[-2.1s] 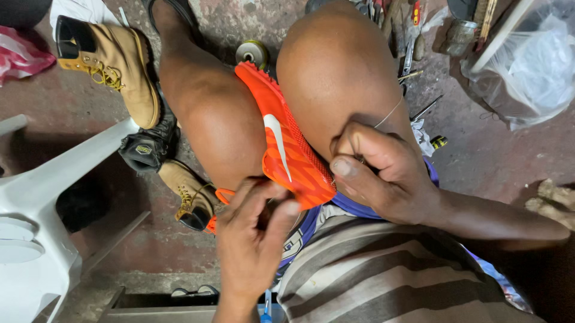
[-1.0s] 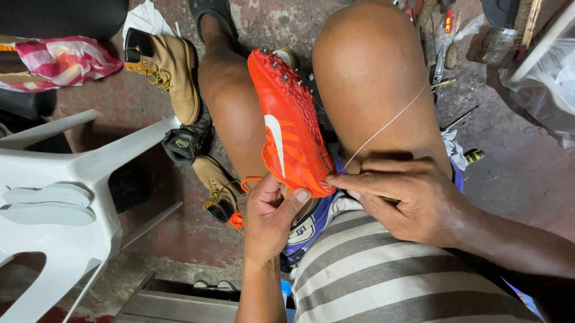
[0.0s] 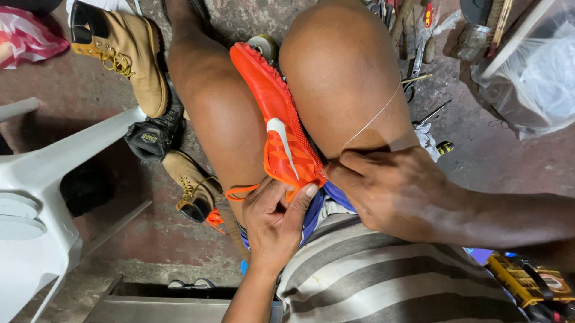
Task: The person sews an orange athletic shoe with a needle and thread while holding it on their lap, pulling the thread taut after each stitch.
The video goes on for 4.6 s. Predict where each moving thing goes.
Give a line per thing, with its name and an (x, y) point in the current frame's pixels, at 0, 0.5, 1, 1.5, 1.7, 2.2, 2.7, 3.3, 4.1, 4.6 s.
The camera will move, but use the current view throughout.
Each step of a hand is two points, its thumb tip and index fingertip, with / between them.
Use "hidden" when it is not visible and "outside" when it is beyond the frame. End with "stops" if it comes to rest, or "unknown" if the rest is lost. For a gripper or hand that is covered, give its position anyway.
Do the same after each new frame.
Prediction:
orange spiked athletic shoe: (279, 121) (290, 124) (302, 116) (299, 120) (297, 128) (290, 131) (292, 127) (289, 118) (293, 117) (286, 118)
brass-handled stitching awl: (356, 173) (379, 166) (393, 159) (395, 162) (396, 166) (354, 175) (353, 168) (351, 163) (367, 152) (412, 161)
white sewing thread: (370, 121) (237, 191) (291, 173) (292, 213) (304, 190) (382, 121) (381, 116) (377, 118) (377, 120) (355, 151)
left hand: (314, 187)/(306, 173) (189, 213)/(195, 214) (280, 183)/(271, 180) (282, 226)/(277, 220) (288, 193)/(289, 194) (306, 183)/(301, 192) (309, 173)/(309, 188) (311, 175)/(315, 175) (311, 176)/(309, 172) (335, 199)/(318, 188)
right hand: (346, 187)/(332, 170) (363, 167)/(357, 157) (367, 163)/(367, 154) (368, 168)/(364, 159) (366, 173)/(358, 160) (367, 181)/(353, 164) (379, 175)/(359, 159) (362, 166)/(353, 154) (358, 168)/(398, 150) (389, 165)/(412, 150)

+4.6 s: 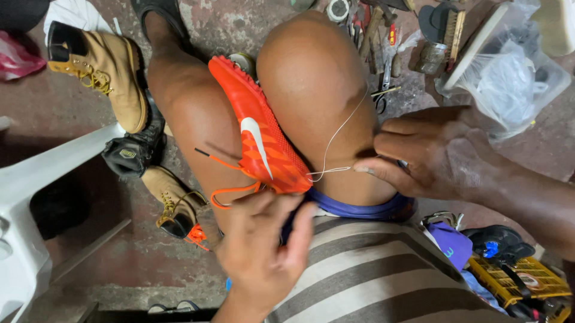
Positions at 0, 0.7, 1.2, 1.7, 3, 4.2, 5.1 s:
orange spiked athletic shoe: (258, 128) (258, 128) (264, 137) (261, 140) (266, 133) (268, 131) (277, 137)
brass-handled stitching awl: (382, 163) (348, 169) (350, 185) (352, 202) (359, 189) (326, 181) (340, 192)
white sewing thread: (329, 157) (332, 142) (354, 138) (320, 208) (311, 142) (315, 136) (331, 138)
left hand: (310, 204)/(293, 194) (337, 180)/(326, 170) (296, 218)/(281, 208) (332, 220)/(298, 156) (261, 205)/(252, 200) (253, 207)/(229, 241) (286, 196)/(264, 198)
right hand: (361, 169)/(381, 154) (355, 179)/(377, 157) (326, 210)/(321, 179) (334, 221)/(327, 198) (340, 212)/(327, 166) (295, 201)/(293, 157) (325, 234)/(320, 149)

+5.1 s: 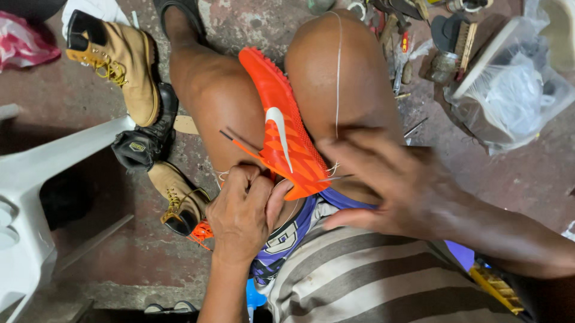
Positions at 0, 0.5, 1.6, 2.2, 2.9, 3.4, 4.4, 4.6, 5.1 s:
orange spiked athletic shoe: (282, 124) (278, 123) (274, 120) (268, 126) (255, 129) (259, 126) (274, 128) (288, 130) (315, 112)
brass-handled stitching awl: (346, 176) (311, 163) (348, 133) (412, 154) (372, 213) (373, 205) (380, 175) (381, 170) (386, 155)
white sewing thread: (337, 126) (342, 115) (332, 93) (353, 150) (387, 157) (381, 156) (225, 187) (233, 191) (185, 232)
left hand: (289, 183)/(267, 184) (253, 197)/(255, 202) (270, 183)/(256, 190) (300, 181)/(295, 172) (288, 205)/(284, 183) (298, 197)/(294, 188) (310, 184)/(302, 186) (298, 215)/(293, 205) (288, 201)/(257, 188)
right hand: (329, 220)/(328, 132) (316, 198)/(328, 161) (328, 138)/(345, 156) (400, 123)/(399, 135) (343, 208)/(320, 194) (349, 202)/(327, 183) (329, 181)/(333, 172) (353, 172)/(350, 168) (388, 154)/(382, 154)

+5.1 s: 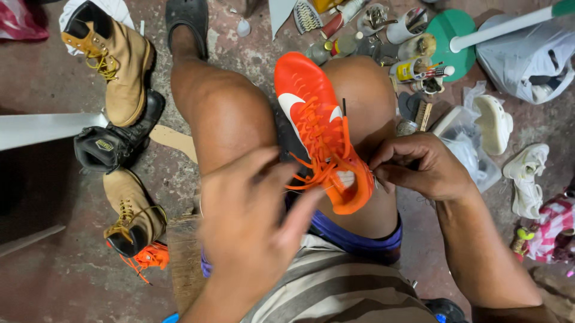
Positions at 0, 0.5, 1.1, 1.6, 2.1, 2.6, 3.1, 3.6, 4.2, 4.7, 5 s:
orange spiked athletic shoe: (322, 130) (312, 128) (306, 141) (300, 142) (294, 147) (301, 140) (299, 129) (301, 130) (289, 129) (309, 127) (313, 130)
brass-handled stitching awl: (381, 177) (384, 171) (362, 184) (355, 186) (353, 185) (380, 174) (367, 191) (389, 197) (422, 206) (434, 142) (421, 161)
white sewing thread: (201, 206) (226, 180) (230, 185) (223, 197) (235, 186) (358, 179) (345, 190) (349, 187) (349, 209) (361, 159) (359, 167)
left hand: (309, 193)/(286, 173) (321, 207)/(317, 200) (312, 186)/(306, 193) (315, 197)/(312, 197) (307, 201)/(301, 203) (314, 195)/(310, 188) (360, 207)/(355, 197) (342, 201)/(344, 194) (317, 214)/(320, 169) (350, 220)/(330, 150) (357, 216)/(333, 142)
right hand: (382, 176)/(378, 175) (370, 175)/(365, 173) (369, 187)/(360, 176) (366, 193)/(360, 179) (363, 200)/(371, 184) (366, 187)/(401, 171) (371, 195)/(395, 187) (358, 226)/(377, 196) (385, 218)/(381, 210) (408, 141)/(413, 134) (420, 170)/(409, 147)

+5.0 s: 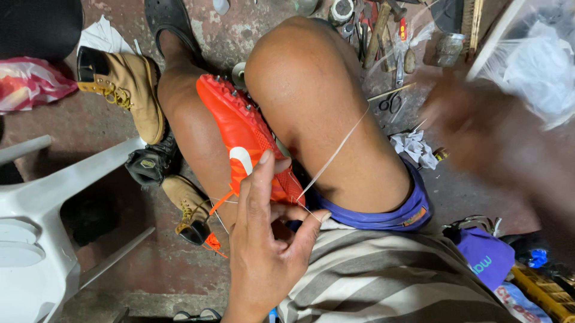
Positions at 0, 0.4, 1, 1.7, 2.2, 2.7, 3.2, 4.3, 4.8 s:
orange spiked athletic shoe: (247, 144) (243, 142) (277, 150) (274, 140) (278, 139) (274, 145) (268, 152) (287, 189) (287, 188)
brass-handled stitching awl: (427, 119) (405, 140) (364, 180) (374, 165) (374, 164) (360, 174) (355, 181) hidden hidden
white sewing thread: (332, 154) (329, 156) (212, 209) (279, 202) (225, 187) (238, 208) (329, 171) (355, 170) (361, 168)
left hand: (324, 215)/(265, 153) (318, 216)/(269, 162) (319, 212)/(286, 193) (242, 170)/(230, 163) (302, 210)/(293, 191) (291, 214)/(264, 243) (249, 228)/(245, 230) (309, 231)/(302, 224) (307, 238)/(303, 222)
right hand: (425, 132)/(411, 105) (334, 204)/(308, 176) (334, 223)/(323, 159) (336, 205)/(329, 150) (335, 200)/(326, 145) (318, 207)/(316, 159) (320, 225)/(314, 173) (373, 251)/(347, 181) (357, 222)/(357, 213)

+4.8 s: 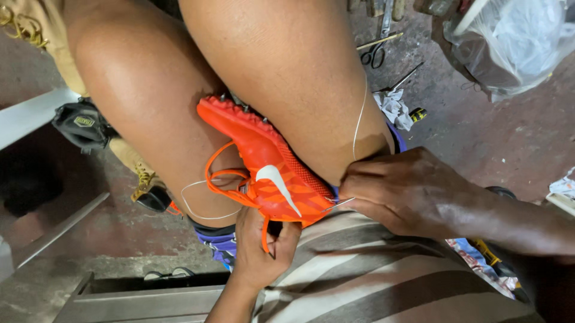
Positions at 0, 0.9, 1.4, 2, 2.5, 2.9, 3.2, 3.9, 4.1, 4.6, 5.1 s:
orange spiked athletic shoe: (268, 166) (276, 174) (269, 162) (266, 161) (266, 158) (265, 158) (267, 160) (263, 155) (280, 161) (297, 146) (297, 140)
brass-handled stitching awl: hidden hidden hidden (342, 204) (339, 203) hidden hidden hidden (365, 195) (385, 162) (392, 157)
white sewing thread: (356, 144) (369, 135) (366, 123) (390, 146) (391, 144) (384, 141) (384, 141) (188, 194) (193, 196) (213, 197) (226, 224)
left hand: (290, 221)/(286, 205) (301, 226)/(302, 207) (316, 221)/(306, 204) (303, 211)/(301, 194) (304, 210)/(304, 195) (307, 205)/(300, 192) (309, 205)/(305, 196) (299, 210)/(292, 203) (229, 241)/(234, 234) (282, 212)/(263, 205) (168, 241)/(149, 240)
right hand: (350, 206)/(350, 195) (335, 189)/(347, 197) (358, 173)/(359, 188) (357, 207)/(335, 193) (359, 206)/(333, 192) (366, 218)/(332, 188) (362, 219)/(326, 187) (324, 195)/(326, 187) (346, 196)/(341, 190) (371, 173)/(364, 169) (370, 169)/(361, 165)

